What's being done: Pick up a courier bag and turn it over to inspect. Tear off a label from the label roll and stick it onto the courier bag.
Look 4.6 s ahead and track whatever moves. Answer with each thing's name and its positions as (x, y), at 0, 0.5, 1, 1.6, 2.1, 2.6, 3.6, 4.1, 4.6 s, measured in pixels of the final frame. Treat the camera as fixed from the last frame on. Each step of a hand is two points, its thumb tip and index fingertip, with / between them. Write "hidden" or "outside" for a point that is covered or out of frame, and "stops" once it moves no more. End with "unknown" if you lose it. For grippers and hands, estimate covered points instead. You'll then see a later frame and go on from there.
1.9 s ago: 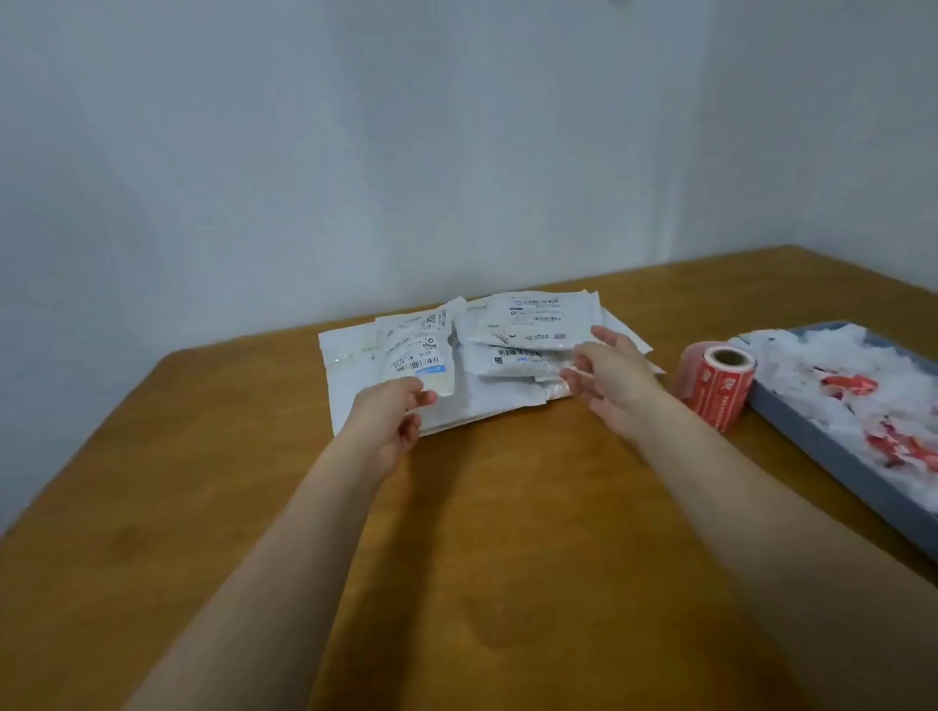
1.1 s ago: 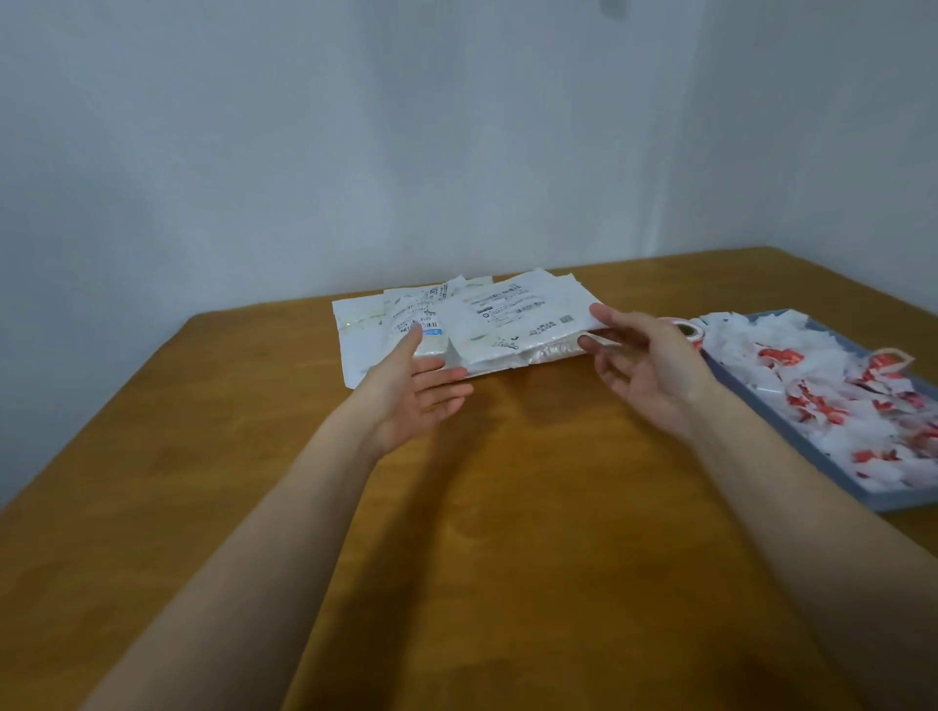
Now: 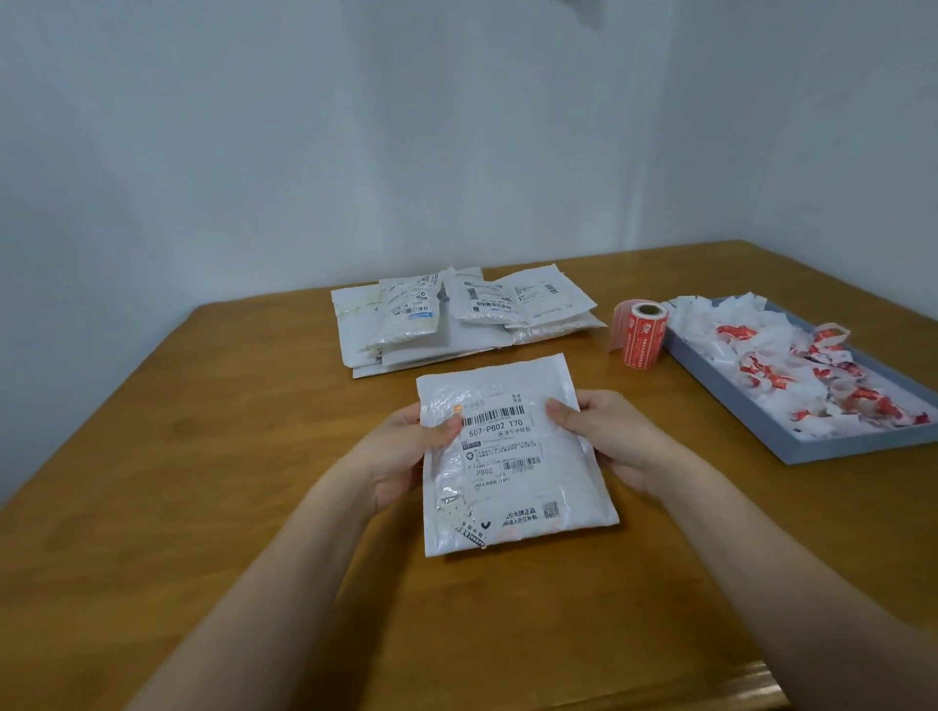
white padded courier bag: (510, 454) (512, 417) (487, 514) (513, 457) (518, 476) (521, 485) stops
roll of red labels: (642, 333) (642, 333) (642, 333) (642, 333) (642, 333) (642, 333) (620, 335) (538, 360) (513, 373)
left hand: (464, 426)/(474, 416) (462, 423)/(461, 416) (463, 418)/(469, 418) (445, 407)/(454, 410) (454, 422)/(430, 412) (434, 399)/(452, 386) (435, 373)/(455, 366) (507, 383)/(498, 345) (532, 399)/(506, 355)
right hand: (540, 403)/(531, 409) (560, 406)/(554, 388) (543, 370)/(535, 389) (557, 401)/(544, 414) (562, 406)/(563, 419) (588, 393)/(612, 360) (619, 334)/(637, 320) (539, 347)/(542, 349) (495, 350)/(513, 377)

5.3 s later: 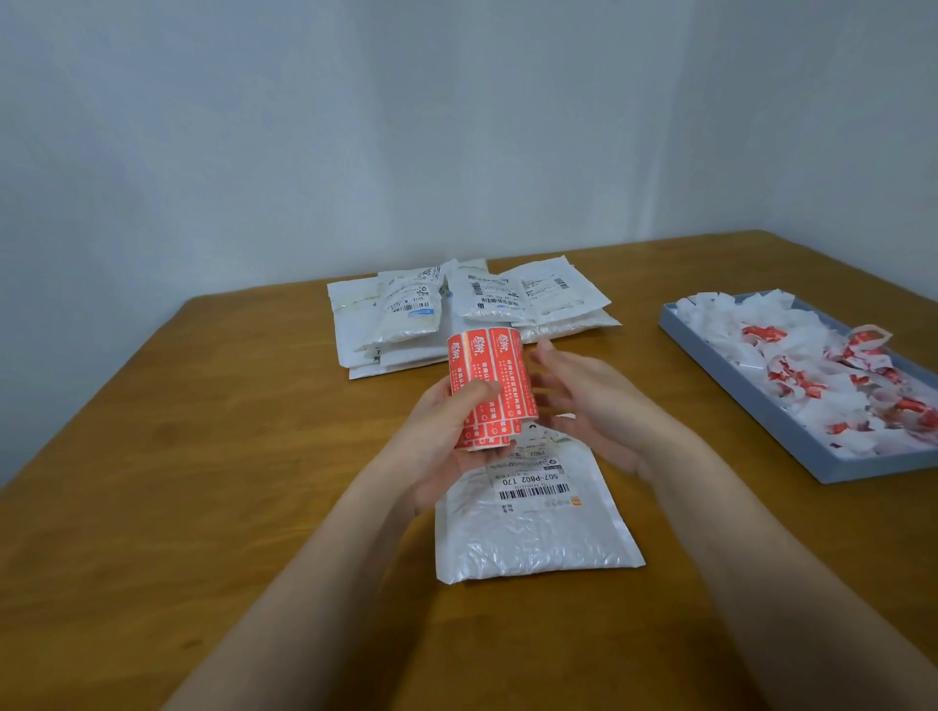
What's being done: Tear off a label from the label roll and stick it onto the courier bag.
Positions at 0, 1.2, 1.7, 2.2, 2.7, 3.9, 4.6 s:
roll of red labels: (490, 388) (457, 419) (439, 501) (414, 471) (424, 426) stops
left hand: (503, 388)/(506, 381) (478, 391)/(485, 396) (475, 399)/(462, 399) (423, 388)/(419, 406) (452, 396)/(452, 393) (454, 384)/(464, 392) (454, 380)/(462, 389)
right hand: (532, 345)/(512, 364) (489, 386)/(493, 377) (466, 395)/(474, 384) (433, 536)/(431, 430) (443, 456)/(449, 406) (457, 376)/(452, 385) (455, 374)/(447, 382)

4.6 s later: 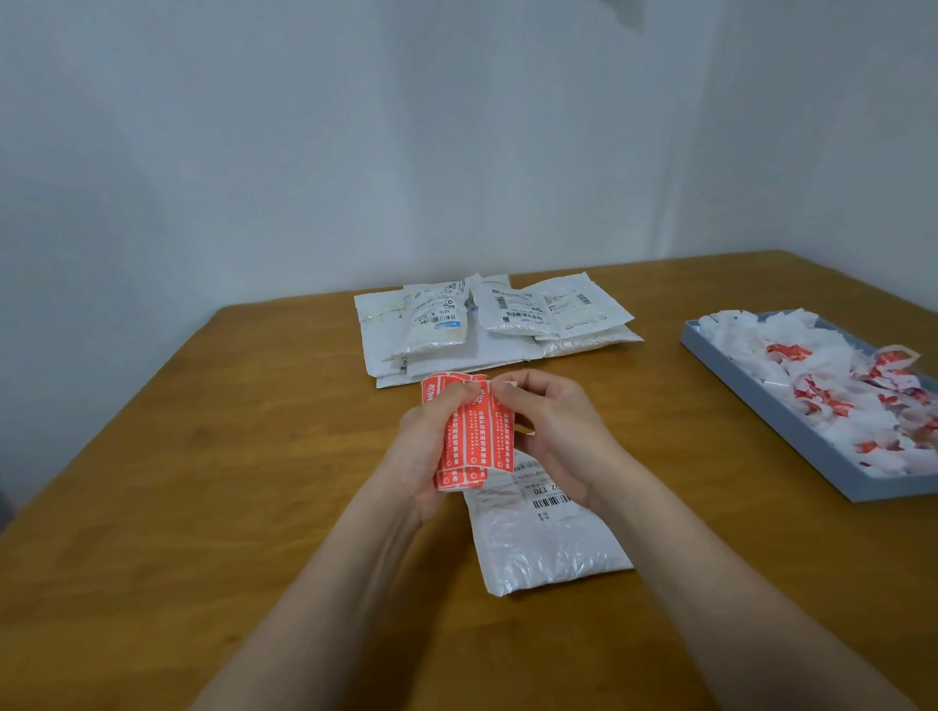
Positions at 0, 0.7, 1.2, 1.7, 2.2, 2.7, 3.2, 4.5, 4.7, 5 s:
roll of red labels: (462, 434) (468, 431) (471, 428) (461, 425) (463, 428) (457, 426) (459, 427) (449, 420) stops
red label sticker: hidden hidden hidden hidden (501, 409) (495, 403) (501, 399) (491, 392) stops
left hand: (489, 389)/(493, 399) (493, 384)/(504, 393) (495, 378)/(514, 391) (481, 375)/(492, 383) (482, 380)/(493, 391) (476, 378)/(480, 388) (480, 376)/(485, 391) (470, 368)/(468, 384) stops

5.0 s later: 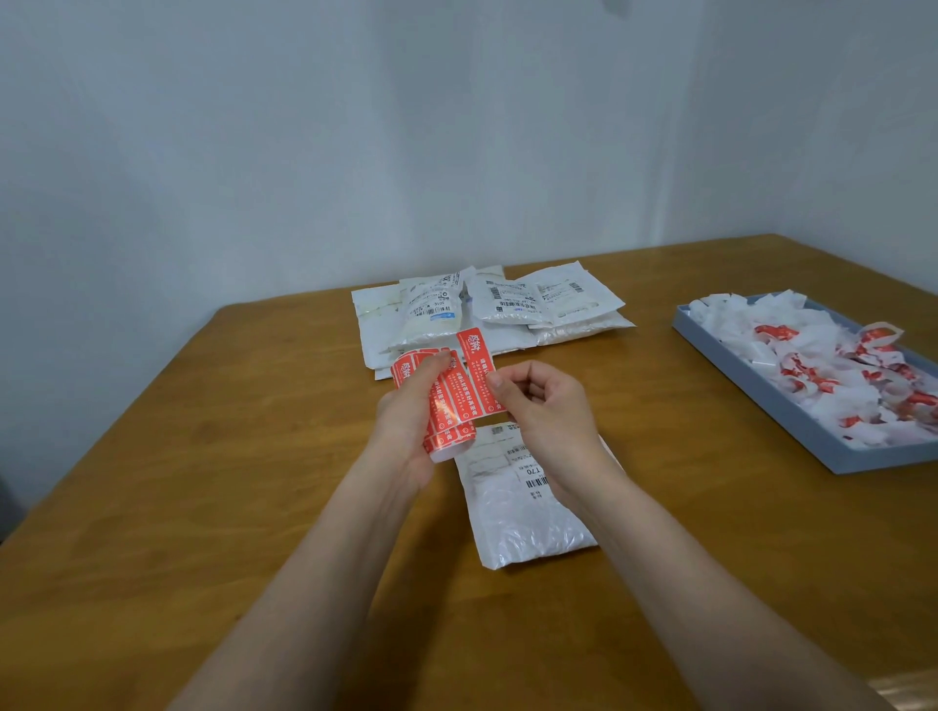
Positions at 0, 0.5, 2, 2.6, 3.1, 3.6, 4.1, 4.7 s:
roll of red labels: (443, 405) (444, 404) (378, 418) stops
red label sticker: (481, 371) (483, 369) (493, 375) (516, 372) (556, 369) (558, 369) (562, 371) (550, 372)
left hand: (458, 354)/(455, 371) (458, 356)/(458, 373) (411, 406)/(342, 373) (407, 387)/(326, 366) (470, 379)/(474, 367) (555, 407)/(539, 391) (527, 393)/(520, 378) (521, 403)/(526, 398)
right hand: (489, 372)/(488, 380) (492, 367)/(491, 375) (496, 379)/(494, 388) (518, 379)/(513, 386) (556, 378)/(546, 378) (552, 376)/(553, 373) (560, 377)/(555, 375) (555, 375)/(563, 363)

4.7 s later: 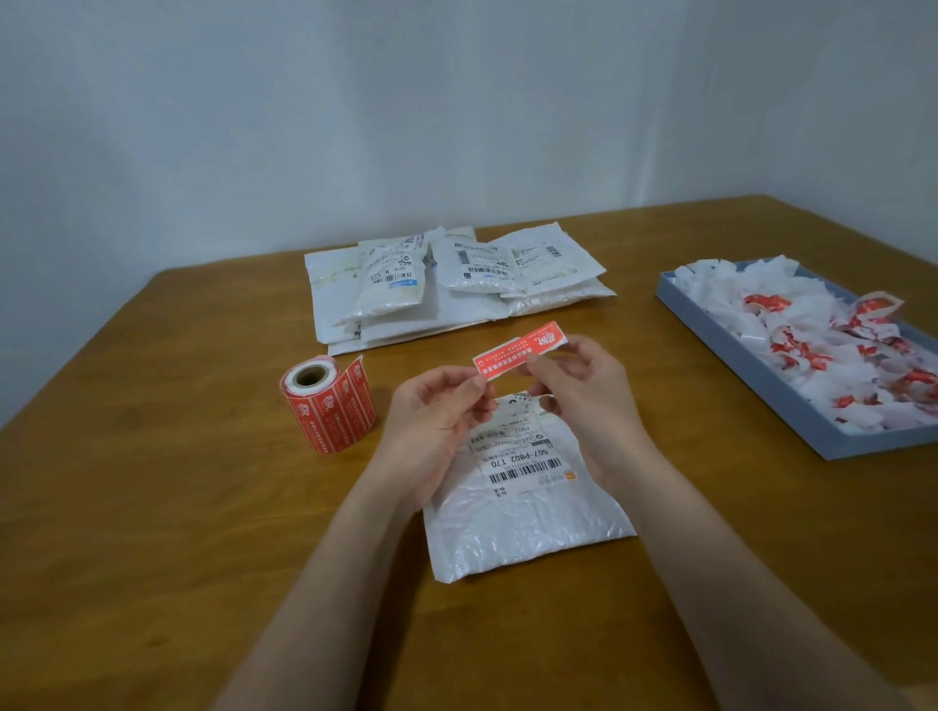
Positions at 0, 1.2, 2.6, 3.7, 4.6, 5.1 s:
red label sticker: (519, 350) (486, 373) (503, 360) (491, 354) (501, 370) (488, 362)
right hand: (525, 354)/(534, 339) (492, 380)/(488, 372) (529, 361)/(522, 356) (536, 336)/(520, 365) (519, 363)/(518, 370) (511, 377)/(512, 354)

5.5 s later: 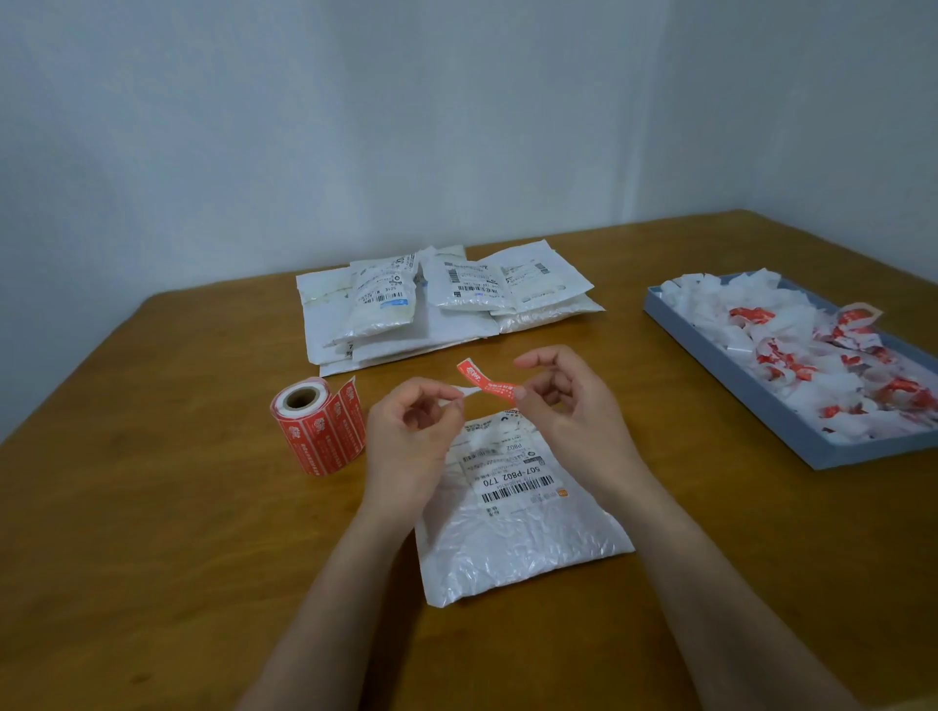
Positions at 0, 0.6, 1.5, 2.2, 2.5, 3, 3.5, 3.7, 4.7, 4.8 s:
red label sticker: (488, 381) (579, 372) (576, 361) (487, 370) (470, 392) (477, 393) (483, 416) (485, 424) (487, 434) (487, 433)
white label backing strip: (460, 394) (486, 378) (590, 407) stops
left hand: (461, 404)/(465, 396) (472, 394)/(475, 385) (568, 363)/(547, 361) (457, 375)/(452, 357) (440, 398)/(437, 382) (446, 408)/(442, 381) (453, 426)/(446, 405) (451, 431)/(444, 410) (466, 436)/(448, 417) (466, 436)/(449, 416)
right hand: (511, 389)/(512, 365) (635, 332)/(618, 335) (634, 328)/(611, 333) (511, 362)/(516, 346) (497, 382)/(497, 380) (505, 377)/(504, 381) (505, 400)/(503, 398) (504, 407)/(495, 373) (501, 413)/(509, 401) (502, 412)/(510, 402)

